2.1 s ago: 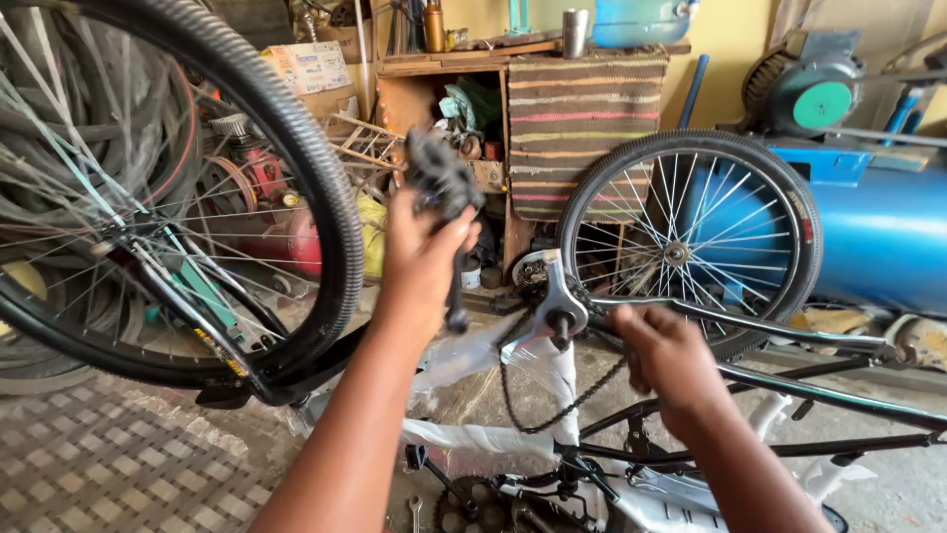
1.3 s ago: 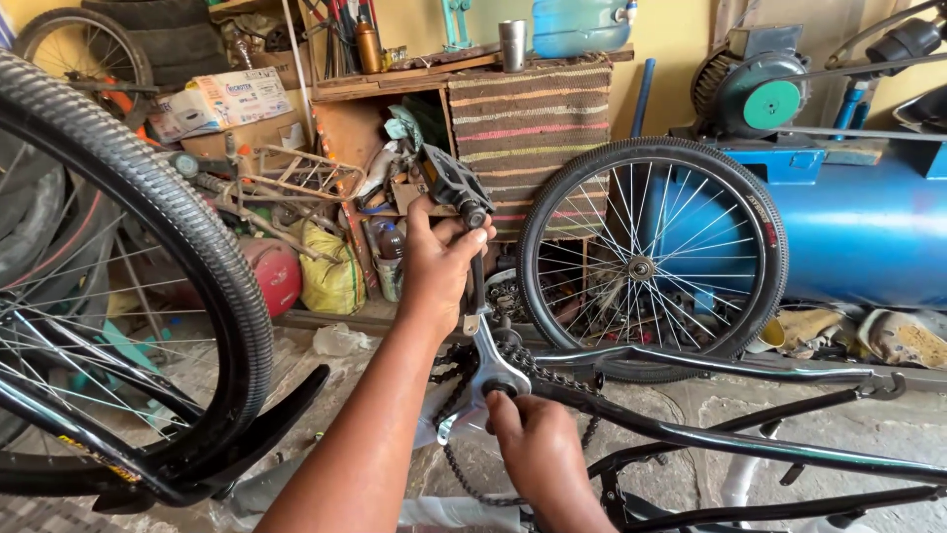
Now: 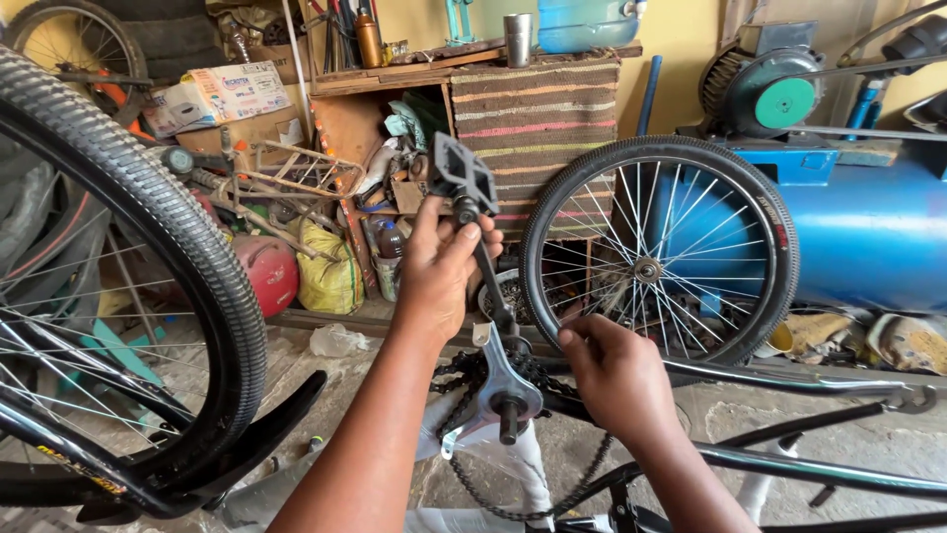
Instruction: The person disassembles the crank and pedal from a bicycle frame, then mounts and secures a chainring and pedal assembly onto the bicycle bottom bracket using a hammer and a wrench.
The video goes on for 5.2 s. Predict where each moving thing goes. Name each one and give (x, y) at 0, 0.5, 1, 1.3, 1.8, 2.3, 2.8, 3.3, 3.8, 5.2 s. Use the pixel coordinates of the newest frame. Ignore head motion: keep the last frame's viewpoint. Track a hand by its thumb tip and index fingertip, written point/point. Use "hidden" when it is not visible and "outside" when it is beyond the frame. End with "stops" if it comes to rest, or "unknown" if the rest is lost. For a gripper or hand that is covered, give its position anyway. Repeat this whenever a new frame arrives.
black crank arm with pedal: (468, 204) (460, 216) (440, 333) (449, 332) hidden hidden hidden hidden hidden hidden
small metal cotter pin: hidden hidden hidden hidden hidden (580, 305) (565, 305) (549, 298) (525, 311) hidden
left hand: (476, 227)/(465, 192) (465, 225)/(461, 197) (444, 348)/(442, 366) (454, 300)/(459, 318) (527, 323)/(525, 331) (572, 329)/(583, 297) (555, 310)/(551, 304) (548, 293)/(548, 287) (531, 317)/(524, 328) (528, 305)/(521, 324)
right hand: (565, 336)/(570, 336) (553, 315)/(549, 302) (530, 333)/(523, 314) (547, 296)/(552, 294) (666, 289)/(662, 274) (644, 266)/(572, 269) (604, 262)/(555, 267) (546, 308)/(548, 309) (544, 311)/(555, 312) (545, 324)/(550, 318)

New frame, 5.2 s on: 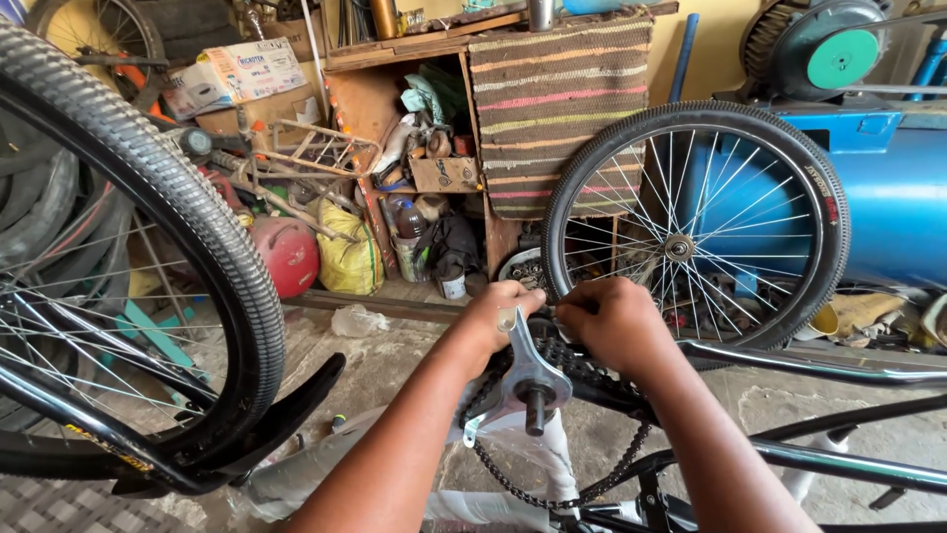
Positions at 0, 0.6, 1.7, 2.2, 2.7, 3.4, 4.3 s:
steel claw hammer: hidden hidden outside outside outside outside (680, 357)
left hand: (543, 292)/(536, 313) (538, 282)/(531, 307) (518, 514)/(506, 491) (502, 497)/(488, 470) (500, 496)/(466, 412) (309, 382)/(332, 383) (542, 293)/(539, 306)
right hand: (561, 313)/(567, 306) (565, 319)/(561, 301) outside outside outside outside (659, 426)/(695, 334)

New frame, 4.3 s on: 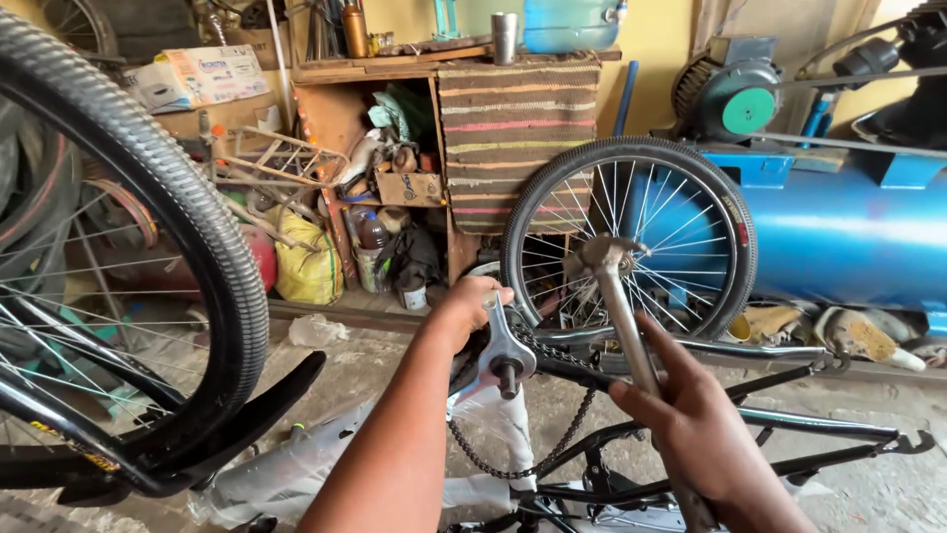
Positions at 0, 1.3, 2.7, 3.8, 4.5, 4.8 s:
black crank arm with pedal: hidden hidden (464, 321) (445, 340) (437, 328) (437, 328)
steel claw hammer: (629, 338) (656, 316) (663, 305) (650, 312) (481, 298) (392, 358)
left hand: (514, 294)/(511, 305) (491, 330)/(499, 330) (457, 341)/(457, 338) (446, 311)/(451, 317) (457, 254)/(486, 264) (378, 286)/(388, 279)
right hand: (612, 390)/(640, 321) (638, 339)/(666, 292) (639, 343)/(685, 286) (624, 343)/(662, 289) (486, 368)/(489, 301) (578, 293)/(579, 324)

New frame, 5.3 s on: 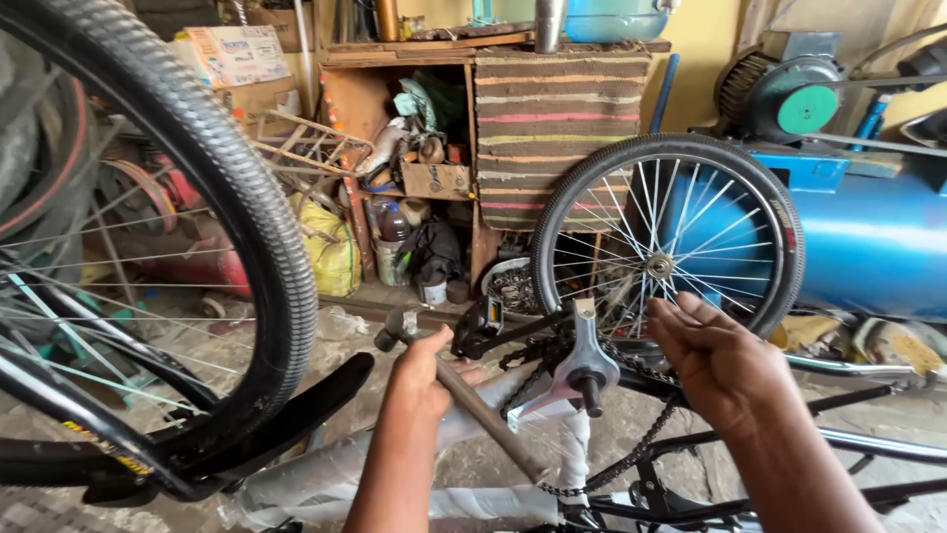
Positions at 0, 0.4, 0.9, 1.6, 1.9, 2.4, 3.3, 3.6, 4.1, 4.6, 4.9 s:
black crank arm with pedal: (485, 329) (468, 307) (459, 280) (454, 281) (451, 280) (451, 279) (453, 282) (454, 282) (453, 282) (458, 281) (425, 259)
steel claw hammer: (456, 388) (460, 377) (448, 346) (445, 347) (443, 345) (443, 346) (446, 347) (445, 347) (445, 349) (455, 346) (513, 306)
left hand: (444, 326)/(449, 341) (436, 319)/(447, 320) (419, 291)/(435, 290) (420, 294)/(435, 293) (421, 291)/(435, 291) (421, 292)/(434, 292) (423, 294)/(437, 294) (424, 294)/(438, 294) (423, 295)/(436, 296) (441, 286)/(444, 289) (525, 239)/(536, 246)
right hand: (689, 318)/(677, 295) (610, 279)/(589, 256) (563, 300)/(538, 280) (559, 306)/(534, 290) (588, 262)/(571, 266) (575, 289)/(568, 273) (567, 304)/(556, 299) (569, 299)/(573, 301) (566, 293)/(569, 302) (572, 285)/(577, 299) (612, 312)/(603, 312)

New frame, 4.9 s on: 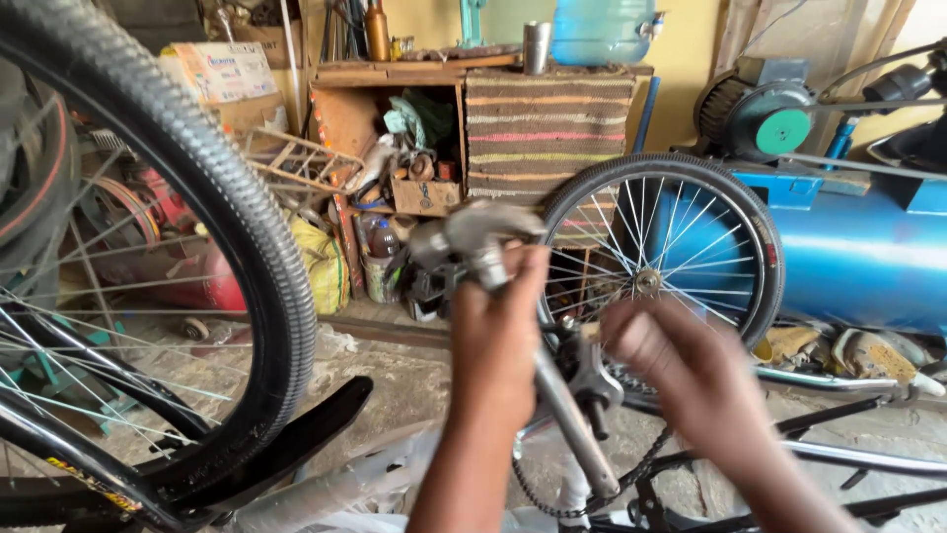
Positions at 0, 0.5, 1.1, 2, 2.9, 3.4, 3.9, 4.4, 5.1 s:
black crank arm with pedal: (432, 281) (469, 298) (529, 367) (535, 370) (536, 369) (529, 370) (532, 363) (527, 371) (523, 371)
steel claw hammer: (521, 329) (764, 311) (729, 327) (701, 332) (671, 373) (672, 366) (785, 344) (778, 349) (781, 350)
left hand: (533, 261)/(543, 267) (567, 297)/(539, 327) (577, 311)/(569, 353) (575, 311)/(593, 332) (569, 296)/(586, 328) (566, 303)/(581, 315) (552, 322)/(559, 338) (539, 347)/(549, 334) (537, 351)/(542, 335)
right hand: (623, 336)/(611, 335) (736, 387)/(742, 376) (726, 381)/(734, 376) (726, 392)/(715, 345) (787, 395)/(758, 398) (694, 391)/(679, 367) (771, 367)/(764, 345) (767, 367)/(750, 359) (769, 369)/(754, 370)

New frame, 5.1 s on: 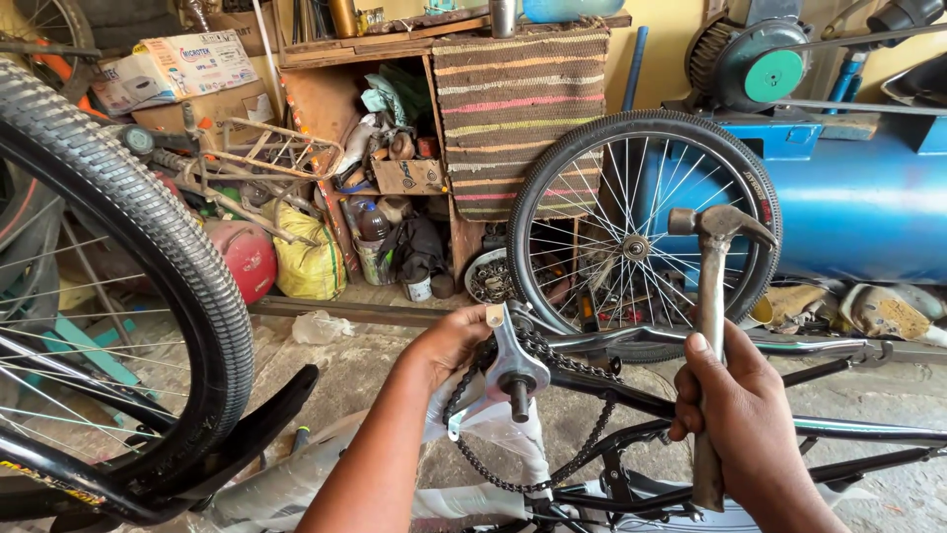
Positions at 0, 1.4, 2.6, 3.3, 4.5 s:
black crank arm with pedal: (484, 352) (413, 275) (413, 275) (413, 275) hidden
steel claw hammer: (710, 320) (696, 339) outside outside outside
left hand: (493, 332)/(502, 315) (474, 339)/(463, 306) (433, 524)/(425, 468) (472, 478)/(461, 415) (846, 510)/(806, 473)
right hand: (690, 340)/(681, 342) (660, 371)/(677, 352) outside (498, 448)/(488, 411) outside

